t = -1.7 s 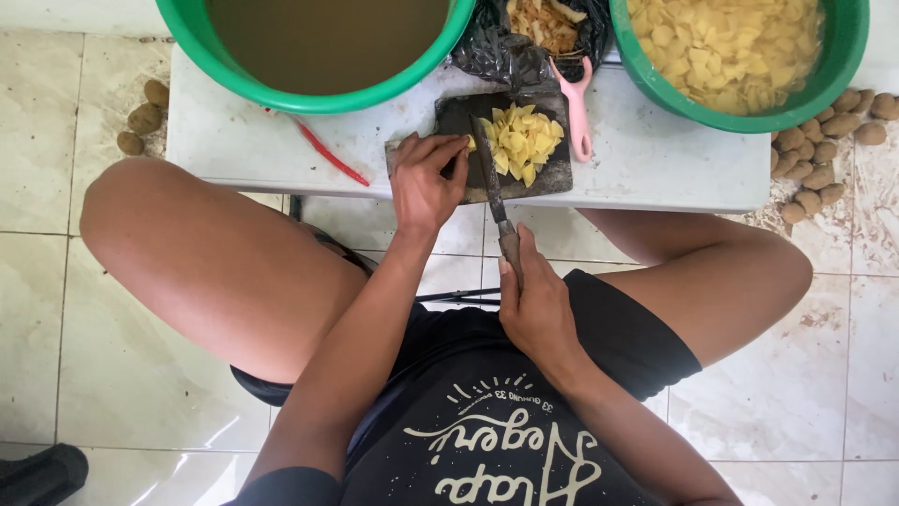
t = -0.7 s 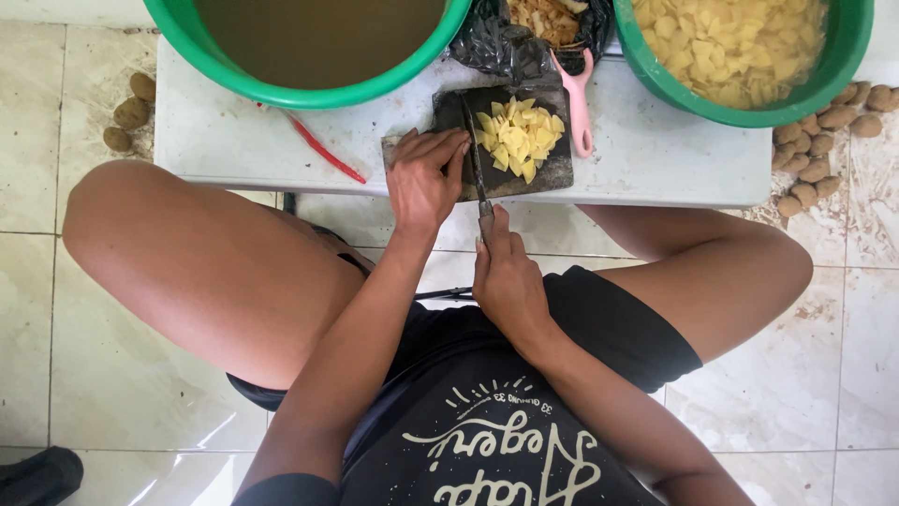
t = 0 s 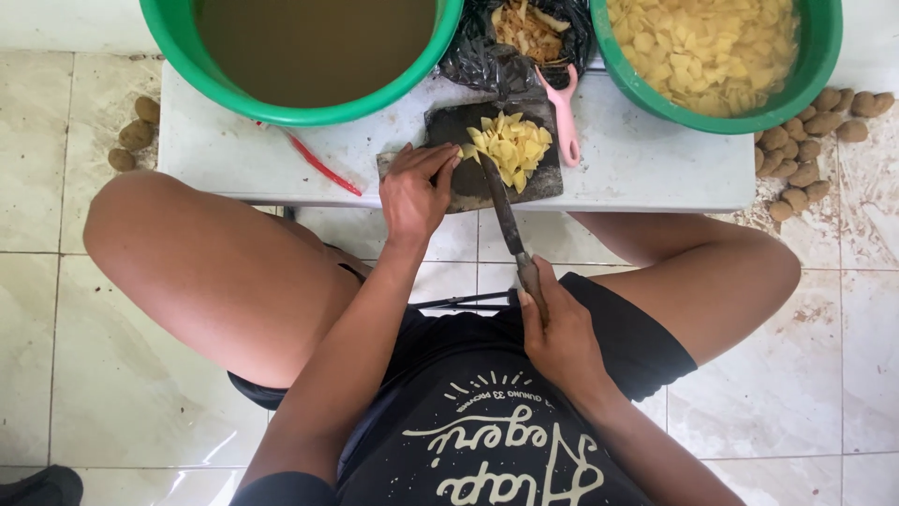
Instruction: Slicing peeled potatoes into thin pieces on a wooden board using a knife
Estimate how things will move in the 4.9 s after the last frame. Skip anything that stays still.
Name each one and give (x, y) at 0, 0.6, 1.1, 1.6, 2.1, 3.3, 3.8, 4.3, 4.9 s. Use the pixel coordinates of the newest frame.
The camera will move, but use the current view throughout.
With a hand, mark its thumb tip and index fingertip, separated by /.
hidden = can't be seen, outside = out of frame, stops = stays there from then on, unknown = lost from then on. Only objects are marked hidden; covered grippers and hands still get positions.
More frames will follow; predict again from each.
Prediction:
kitchen knife: (513, 236) (489, 229) (472, 210) (503, 238) (485, 225) (502, 249) (539, 228) (573, 224) (497, 211)
left hand: (457, 156)/(457, 149) (456, 154)/(457, 148) (457, 154)/(459, 148) (455, 156)/(458, 148) (454, 155)/(455, 146) (454, 155)/(457, 147) (515, 185)/(515, 177) (523, 165)/(519, 153) (453, 159)/(458, 150)
right hand: (524, 296)/(534, 257) (497, 286)/(508, 244) (477, 269)/(488, 231) (512, 297)/(521, 256) (492, 285)/(503, 243) (512, 302)/(524, 263) (552, 282)/(562, 239) (600, 280)/(591, 244) (504, 269)/(515, 226)

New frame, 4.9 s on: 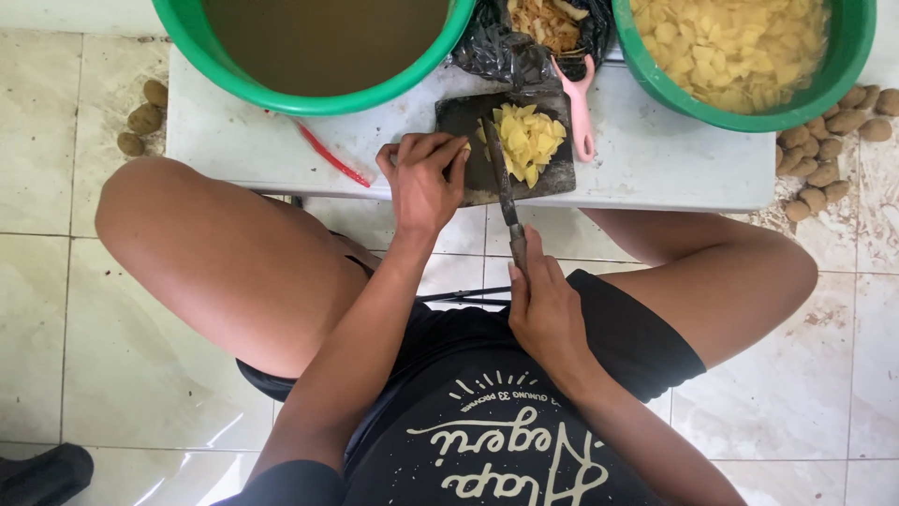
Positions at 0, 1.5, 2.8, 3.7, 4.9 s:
kitchen knife: (508, 208) (486, 211) (495, 227) (507, 243) (550, 229)
right hand: (514, 267)/(527, 224) (493, 275)/(499, 231) (503, 289)/(510, 245) (514, 301)/(522, 257) (562, 299)/(572, 256)

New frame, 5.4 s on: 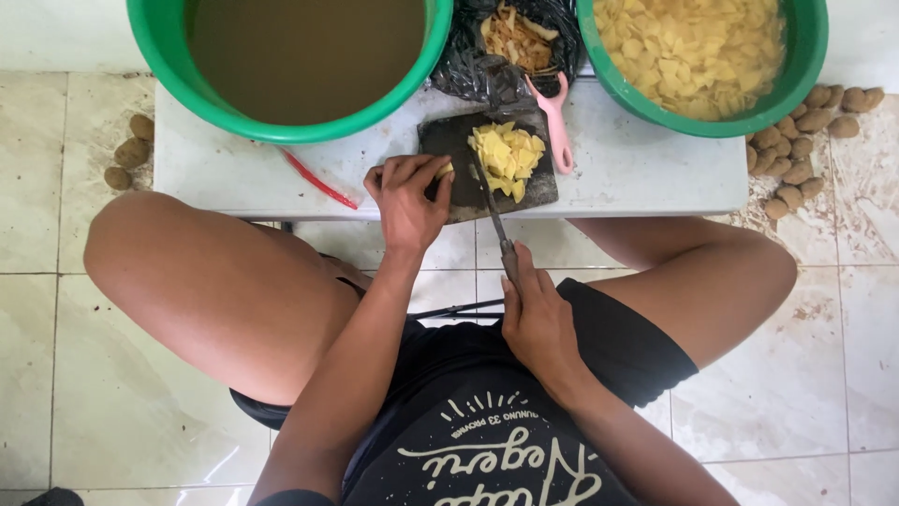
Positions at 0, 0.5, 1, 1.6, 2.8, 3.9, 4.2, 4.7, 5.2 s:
kitchen knife: (499, 226) (499, 239) (484, 234) (478, 231) (470, 217) (479, 243) (469, 225) (479, 239) (496, 247)
right hand: (505, 281)/(514, 242) (511, 294)/(520, 251) (496, 292)/(506, 251) (488, 291)/(496, 249) (483, 282)/(490, 237) (486, 300)/(496, 260) (476, 280)/(484, 239) (487, 294)/(496, 254) (505, 303)/(513, 261)

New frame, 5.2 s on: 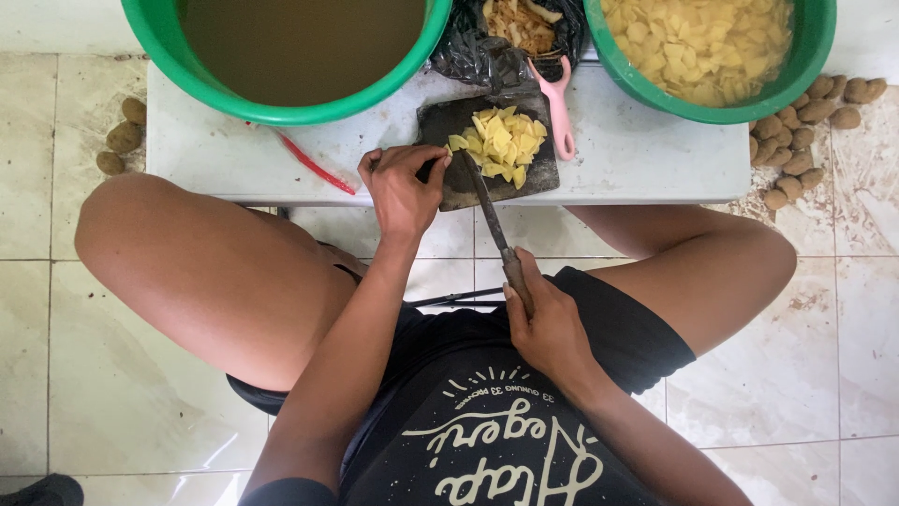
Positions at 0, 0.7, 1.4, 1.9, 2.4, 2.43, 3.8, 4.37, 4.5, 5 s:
kitchen knife: (497, 233) (553, 211) (546, 218) (511, 228) (542, 212) (543, 210) (478, 210) (465, 193) (467, 193) (497, 233)
left hand: (444, 159)/(446, 152) (510, 177)/(510, 161) (474, 151)/(467, 120) (446, 164)/(442, 153) (436, 157)/(440, 148) (436, 158)/(440, 149) (446, 157)/(449, 155) stops
right hand: (506, 290)/(514, 248) (575, 271)/(571, 232) (569, 284)/(568, 237) (534, 283)/(538, 243) (581, 242)/(568, 206) (585, 240)/(573, 206) (488, 265)/(497, 227) (476, 252)/(483, 212) (476, 249)/(483, 210) (510, 293)/(520, 251)

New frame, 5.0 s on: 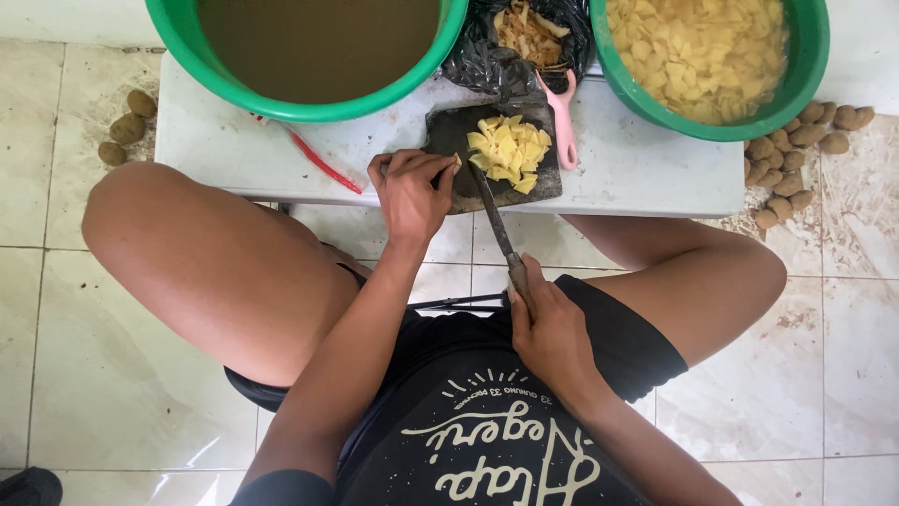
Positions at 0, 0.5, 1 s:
kitchen knife: (501, 236) (490, 228) (479, 217)
right hand: (512, 295)/(523, 254) (499, 289)/(509, 249) (485, 273)/(495, 236)

